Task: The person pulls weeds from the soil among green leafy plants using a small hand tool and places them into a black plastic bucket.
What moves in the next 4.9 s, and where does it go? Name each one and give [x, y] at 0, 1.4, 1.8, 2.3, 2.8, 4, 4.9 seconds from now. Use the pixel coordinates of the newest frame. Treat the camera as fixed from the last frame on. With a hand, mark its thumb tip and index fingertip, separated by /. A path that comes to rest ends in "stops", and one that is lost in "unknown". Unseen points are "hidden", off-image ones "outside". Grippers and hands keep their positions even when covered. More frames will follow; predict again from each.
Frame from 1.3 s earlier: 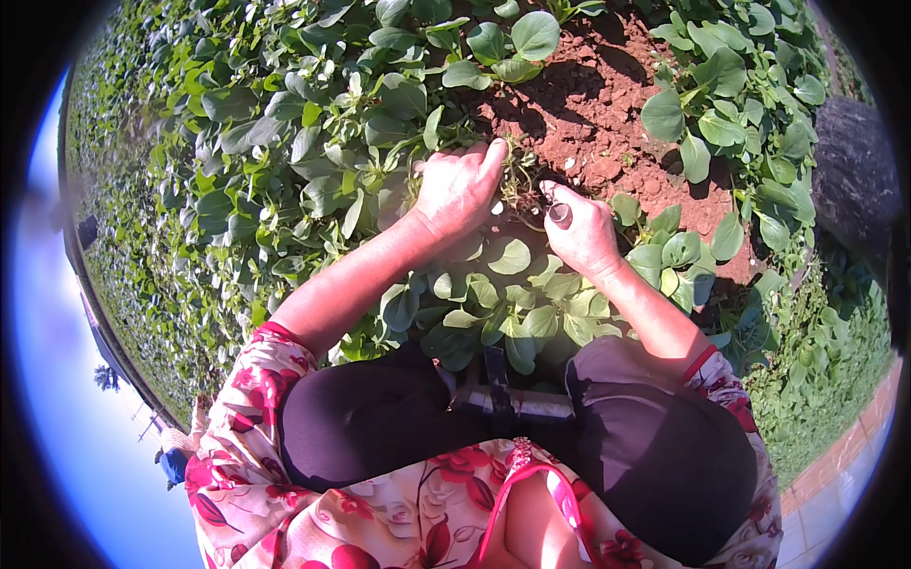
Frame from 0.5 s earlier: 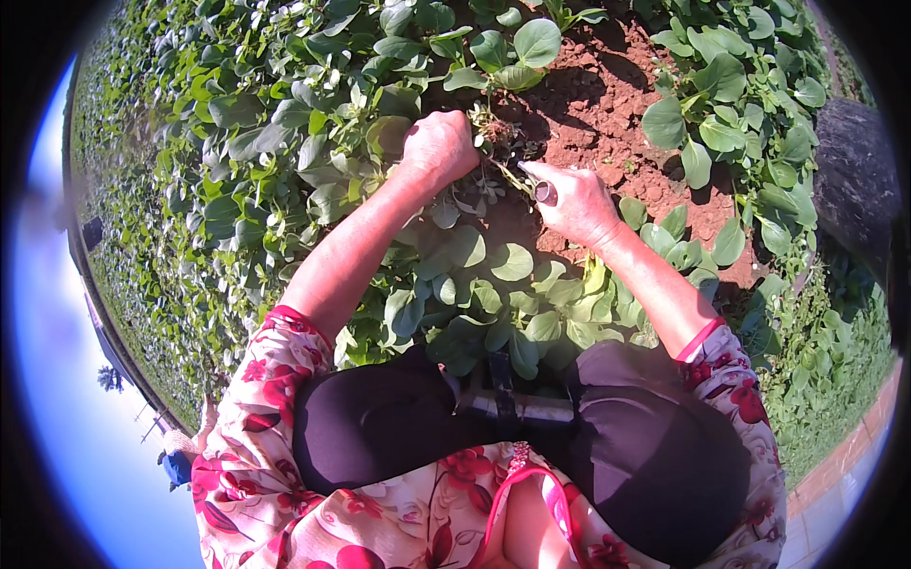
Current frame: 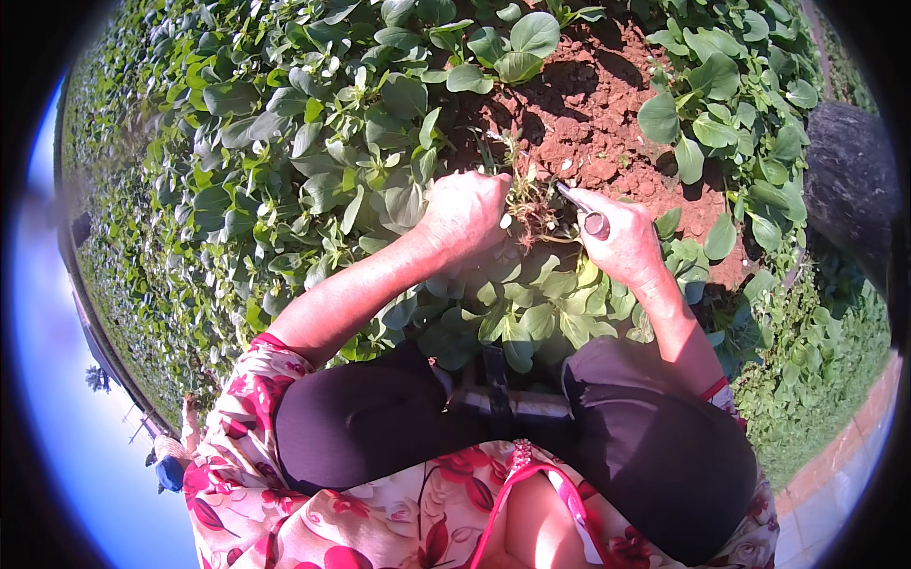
small metal weeding tool: [581, 206] [587, 209] [586, 231] [621, 268] [557, 206] [485, 216] [455, 209]
bunch of weeds with roots: [527, 206] [528, 111] hidden hidden hidden hidden hidden
left hand: [494, 223]/[493, 197] [551, 130]/[552, 88] unknown
right hand: [589, 219]/[576, 189] [618, 245]/[610, 230] [625, 282]/[621, 266] [644, 312]/[642, 287] [616, 239]/[597, 216] [501, 238]/[503, 215] [482, 216]/[486, 206]

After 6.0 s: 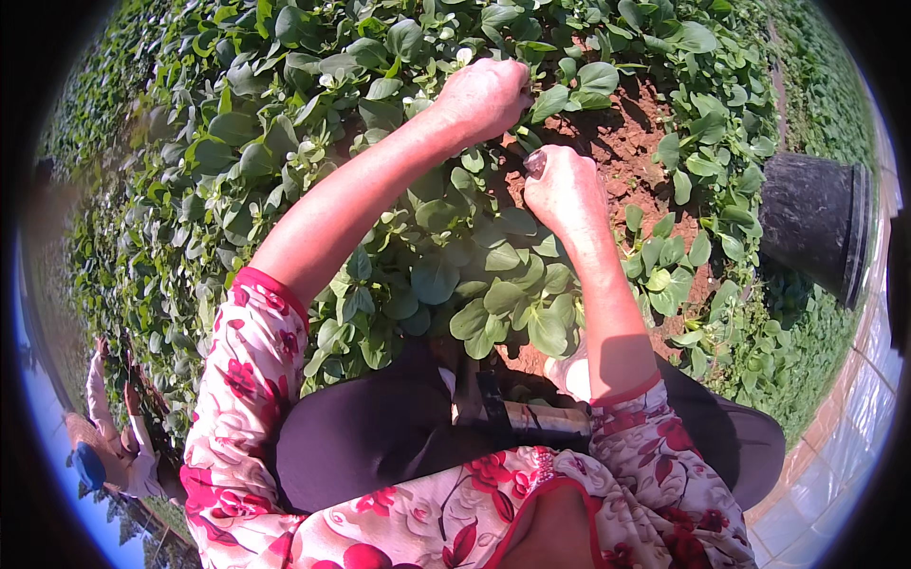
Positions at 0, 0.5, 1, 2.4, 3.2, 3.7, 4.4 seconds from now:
small metal weeding tool: [532, 161] [503, 153] [514, 156] [520, 141] [508, 125] [504, 130] [492, 144]
left hand: [515, 107]/[505, 98] [491, 124]/[488, 119] [487, 124]/[485, 113] [478, 117]/[473, 114] [443, 93]/[438, 93] [464, 88]/[457, 89] [459, 92]/[450, 89]
right hand: [542, 176]/[536, 166] [509, 170]/[509, 163] [524, 174]/[523, 173] [527, 159]/[527, 156] [517, 147]/[515, 148] [509, 146]/[509, 135] [495, 163]/[496, 144]

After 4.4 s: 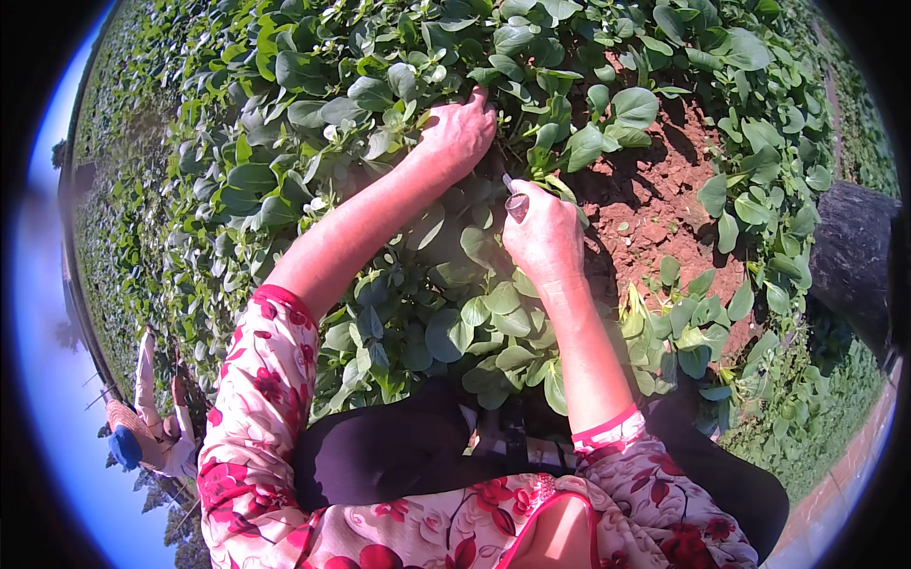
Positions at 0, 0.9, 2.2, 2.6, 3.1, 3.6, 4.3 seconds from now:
small metal weeding tool: [511, 189] [498, 181] [530, 212] [507, 199] [496, 197] [485, 202] [472, 207]
bunch of weeds with roots: hidden hidden [457, 133] [427, 111] [442, 127] [412, 113] [431, 130]
left hand: [479, 124]/[471, 119] [443, 125]/[438, 127] [449, 165]/[446, 161] [432, 124]/[412, 125] [435, 151]/[431, 145] [411, 127]/[397, 125] [415, 154]/[412, 147]
right hand: [514, 213]/[516, 188] [507, 214]/[507, 199] [554, 238]/[551, 235] [524, 235]/[520, 217] [509, 223]/[505, 205] [508, 238]/[498, 219] [487, 207]/[478, 193]

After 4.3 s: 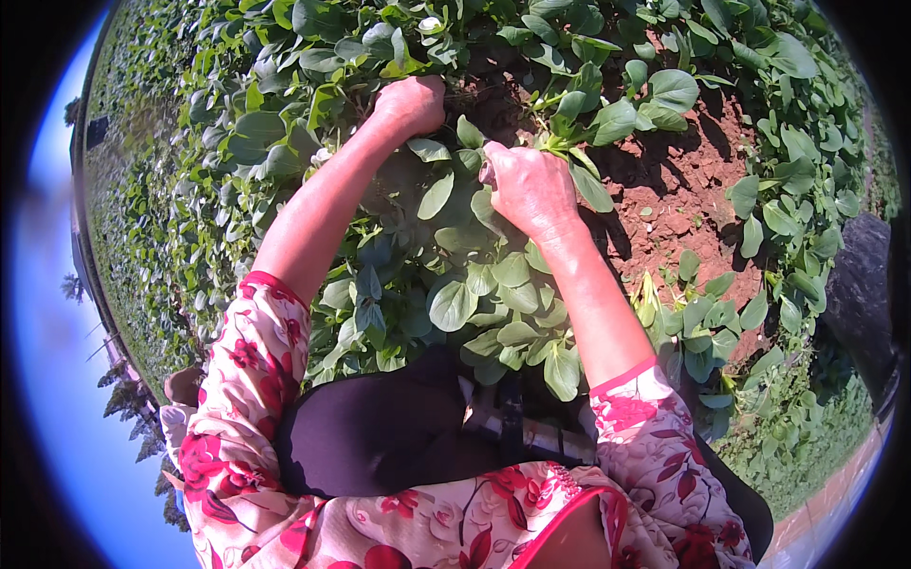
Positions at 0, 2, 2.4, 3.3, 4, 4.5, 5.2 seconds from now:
small metal weeding tool: [487, 171] [510, 213] [511, 218] [501, 205] [507, 156] [514, 156] [476, 100]
bunch of weeds with roots: [450, 88] [456, 134] [455, 122] [474, 119] [355, 50] [481, 136] [448, 116]
left hand: [431, 112]/[428, 105] [441, 150]/[439, 136] [456, 141]/[446, 136] [475, 133]/[466, 132] [385, 49]/[383, 54] [449, 153]/[450, 146] [420, 131]/[421, 126]
right hand: [503, 172]/[495, 157] [519, 234]/[522, 226] [516, 235]/[519, 224] [497, 213]/[503, 202] [522, 197]/[535, 177] [536, 195]/[545, 177] [503, 121]/[505, 102]

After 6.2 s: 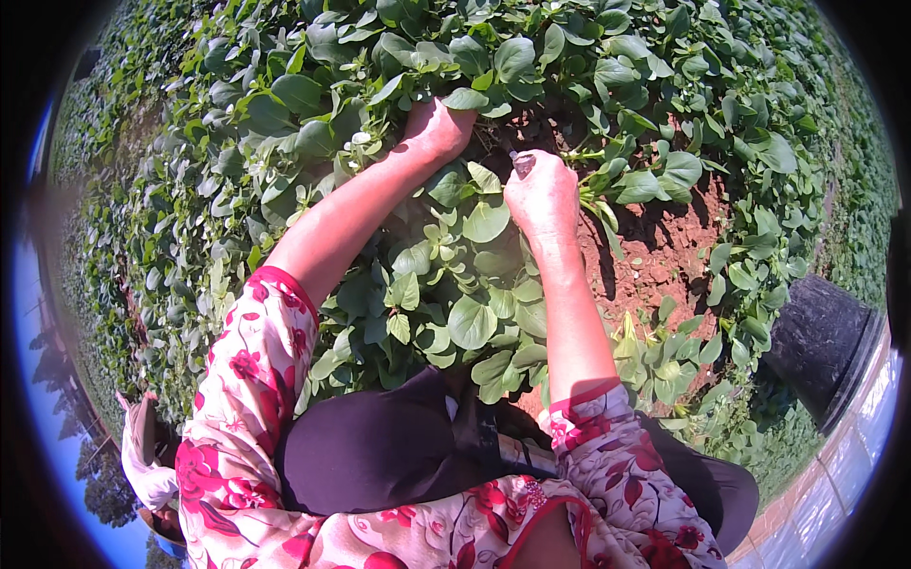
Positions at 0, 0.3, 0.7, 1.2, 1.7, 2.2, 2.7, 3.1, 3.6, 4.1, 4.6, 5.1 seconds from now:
small metal weeding tool: [518, 161] [518, 167] [515, 169] [567, 173] [552, 146] [547, 154] [546, 129] [566, 117] [545, 111] [546, 136] [514, 130] [514, 117]
bunch of weeds with roots: [483, 132] [473, 137] [475, 146] [539, 136] [490, 127] [505, 120] [492, 110] [508, 124] [490, 122] [518, 100] [504, 94] [494, 69]
left hand: [481, 104]/[480, 102] [459, 113]/[460, 110] [456, 140]/[454, 137] [516, 131]/[511, 127] [469, 121]/[469, 117] [480, 119]/[472, 120] [464, 105]/[474, 83] [486, 116]/[483, 110] [466, 128]/[459, 119] [493, 108]/[485, 111] [487, 94]/[481, 95] [475, 72]/[463, 56]
right hand: [528, 171]/[528, 164] [524, 183]/[524, 178] [521, 181]/[519, 172] [567, 199]/[575, 186] [561, 175]/[562, 172] [555, 172]/[551, 171] [559, 149]/[553, 134] [579, 148]/[581, 134] [567, 137]/[556, 122] [558, 146]/[554, 139] [517, 133]/[515, 122] [518, 124]/[517, 120]

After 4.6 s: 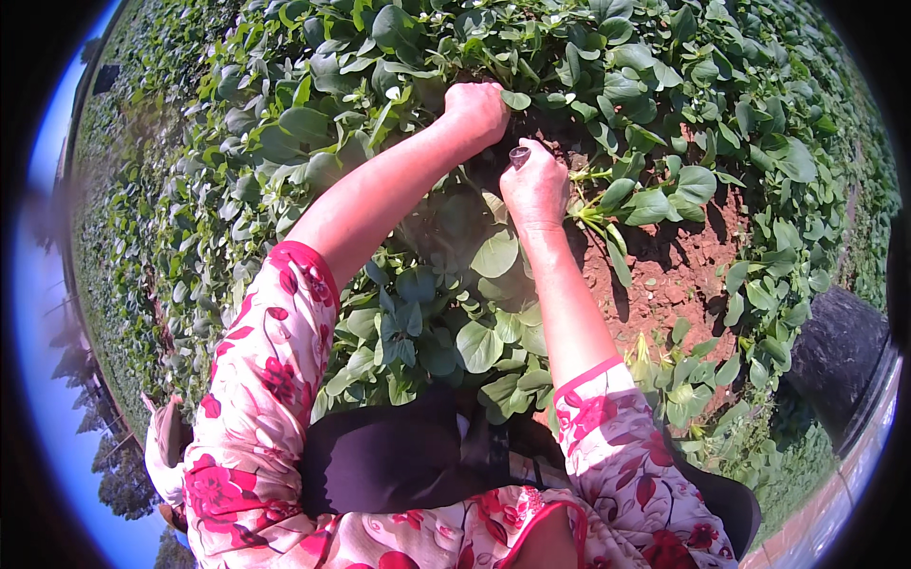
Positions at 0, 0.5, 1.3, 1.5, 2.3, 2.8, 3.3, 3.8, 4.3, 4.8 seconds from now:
small metal weeding tool: [518, 152] [517, 139] [497, 111] [526, 131] [518, 132] [501, 182] [473, 172] [478, 166] [479, 168] [470, 162]
bunch of weeds with roots: [510, 114] [499, 88] [483, 72] [469, 79] [349, 118] [460, 159] [435, 155] [433, 148] [447, 154] [437, 128]
left hand: [492, 115]/[487, 116] [479, 93]/[467, 76] [466, 88]/[460, 87] [459, 90]/[451, 88] [366, 142]/[355, 104] [443, 156]/[435, 161] [416, 150]/[419, 135] [401, 146]/[397, 148] [414, 153]/[428, 126] [416, 124]/[413, 125]
right hand: [521, 156]/[519, 144] [522, 146]/[521, 142] [503, 120]/[503, 120] [522, 133]/[522, 130] [541, 172]/[541, 151] [527, 202]/[520, 189] [485, 188]/[479, 173] [489, 186]/[482, 175] [494, 180]/[490, 173] [482, 175]/[474, 163]

